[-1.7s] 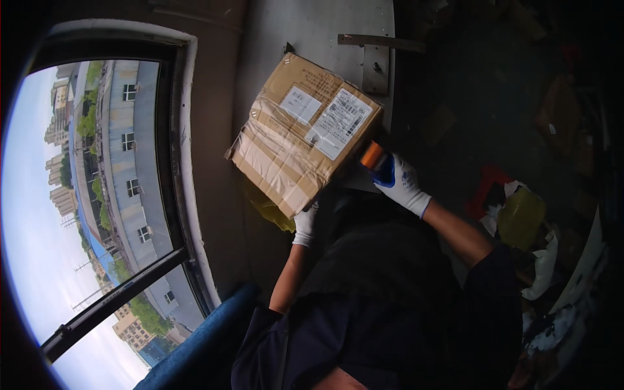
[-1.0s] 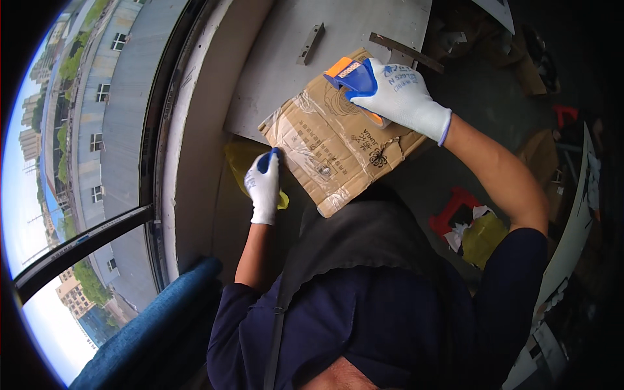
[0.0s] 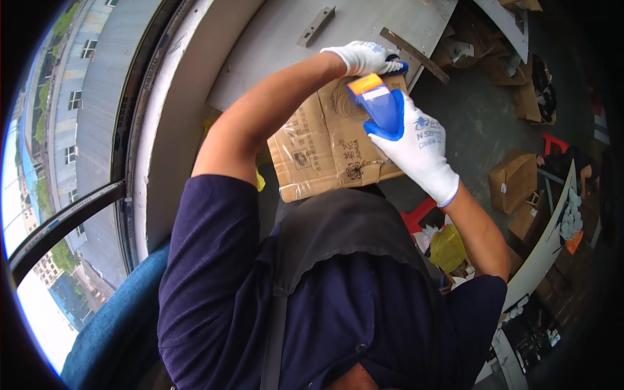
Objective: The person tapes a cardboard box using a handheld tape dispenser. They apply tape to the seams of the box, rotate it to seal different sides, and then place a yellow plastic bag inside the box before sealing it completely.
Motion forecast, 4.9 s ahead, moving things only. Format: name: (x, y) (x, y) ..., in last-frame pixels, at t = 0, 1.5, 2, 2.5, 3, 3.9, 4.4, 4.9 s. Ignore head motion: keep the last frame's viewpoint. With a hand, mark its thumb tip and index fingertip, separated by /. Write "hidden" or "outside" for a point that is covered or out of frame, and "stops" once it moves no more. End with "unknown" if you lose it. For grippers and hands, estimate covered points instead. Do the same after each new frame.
brown cardboard box: (331, 141) (329, 107) (332, 62) (322, 41) (346, 133) (319, 134) (327, 110) (308, 109)
blue and orange tape dispenser: (378, 104) (357, 188) (366, 93) (385, 81) (375, 109) (353, 125) (360, 231) (337, 177)
left hand: (406, 68)/(395, 59) (373, 29)/(355, 27) (303, 3)/outside (301, 84)/(298, 106) (290, 119)/(305, 126) (378, 66)/(363, 60) (362, 37)/(349, 37) (348, 30)/(323, 28)
right hand: (368, 128)/(392, 104) (344, 194)/(373, 181) (352, 114)/(383, 99) (376, 94)/(398, 79) (365, 115)/(386, 96) (339, 148)/(369, 126) (345, 250)/(384, 224) (325, 199)/(358, 182)

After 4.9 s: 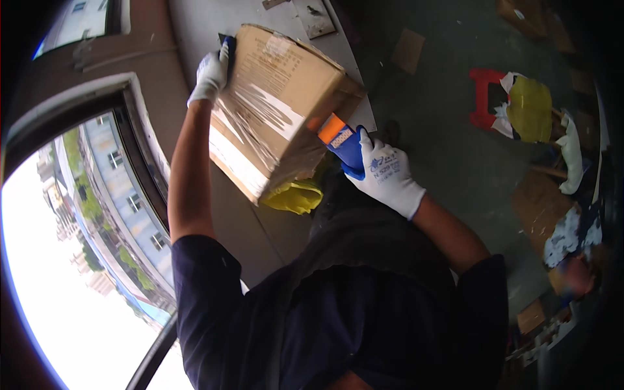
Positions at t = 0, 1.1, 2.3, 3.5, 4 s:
brown cardboard box: (281, 112) (271, 126) (270, 109) (261, 111) (267, 101)
blue and orange tape dispenser: (341, 142) (379, 45) (338, 30) outside (225, 42)
left hand: (229, 41)/(224, 56) (329, 81)/(323, 46) (272, 133)/(242, 118) (352, 97)/(322, 90) (364, 90)/(329, 87)
right hand: (348, 170)/(364, 130) (361, 67)/(393, 49) (344, 53)/(348, 20) outside (253, 47)/(204, 33)

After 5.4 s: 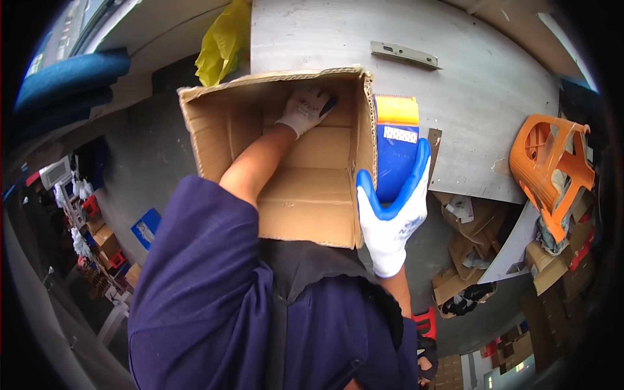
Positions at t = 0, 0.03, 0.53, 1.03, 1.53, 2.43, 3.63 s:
brown cardboard box: (281, 158) (281, 154) (297, 152) (307, 131) (290, 149) (272, 140) (176, 167)
blue and orange tape dispenser: (397, 144) (397, 141) (400, 140) (399, 135) (401, 132) (384, 122) (344, 165)
left hand: (326, 111)/(324, 98) (327, 110)/(325, 98) (333, 119)/(326, 104) (338, 109)/(335, 94) (267, 166)/(261, 148) (202, 66)/(198, 49) (147, 199)/(151, 187)
right hand: (365, 173)/(428, 142) (364, 172)/(428, 140) (368, 170)/(430, 141) (368, 161)/(425, 133) (370, 155)/(423, 127) (354, 149)/(412, 117) (349, 169)/(361, 151)

